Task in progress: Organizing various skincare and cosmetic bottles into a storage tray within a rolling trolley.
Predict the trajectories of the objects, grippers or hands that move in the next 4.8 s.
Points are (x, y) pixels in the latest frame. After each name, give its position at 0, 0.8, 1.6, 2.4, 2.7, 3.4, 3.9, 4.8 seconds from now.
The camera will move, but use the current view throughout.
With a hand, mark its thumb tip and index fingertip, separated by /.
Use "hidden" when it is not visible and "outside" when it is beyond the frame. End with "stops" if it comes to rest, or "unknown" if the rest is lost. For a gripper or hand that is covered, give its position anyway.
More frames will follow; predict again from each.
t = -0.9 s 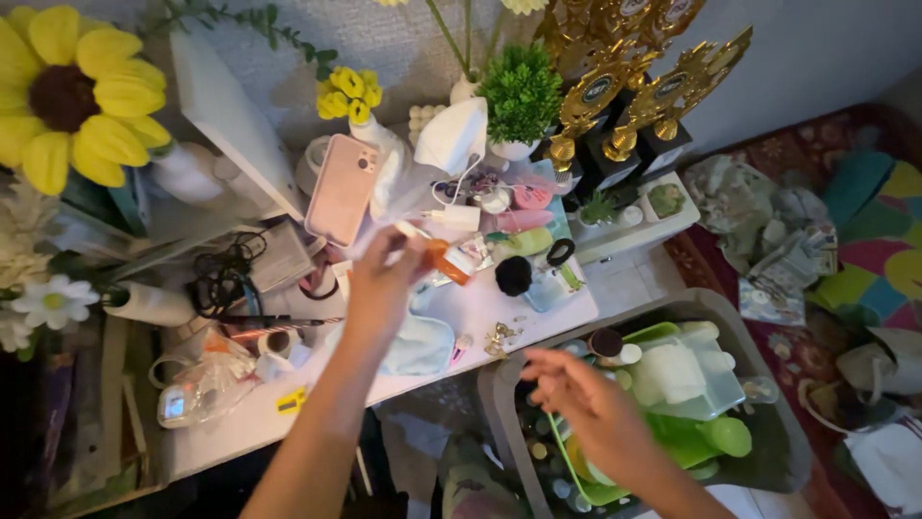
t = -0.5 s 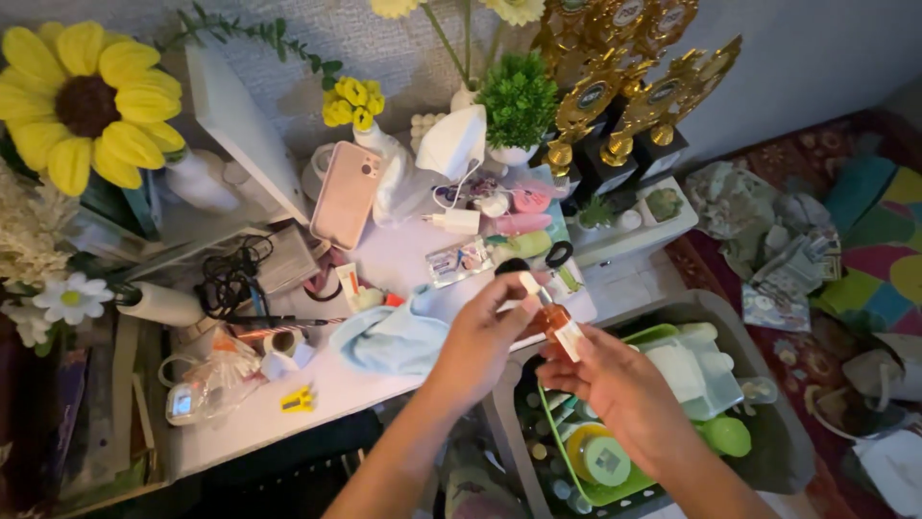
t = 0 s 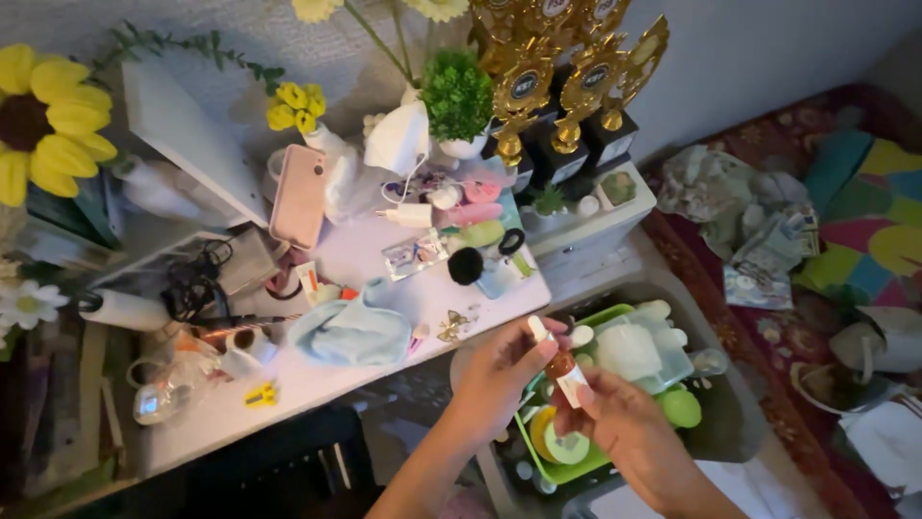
orange serum dropper bottle: (562, 368) (526, 355) (575, 325) (685, 368) (692, 421) (718, 440) (729, 437) (621, 381)
light blue cloth: (353, 332) (353, 332) (530, 298) (643, 320) (634, 357) (661, 402) (657, 409) (475, 422)
left hand: (548, 346)/(559, 332) (325, 336)/(307, 319) (572, 355)/(567, 327) (623, 346)/(640, 338) (625, 373)/(635, 383) (682, 422)/(672, 411) (671, 434)/(670, 433) (475, 429)/(448, 419)
right hand: (586, 389)/(561, 388) (543, 372)/(524, 364) (586, 353)/(562, 329) (720, 386)/(683, 408) (687, 469)/(664, 426) (730, 497)/(709, 455) (735, 434)/(716, 418) (635, 376)/(633, 370)

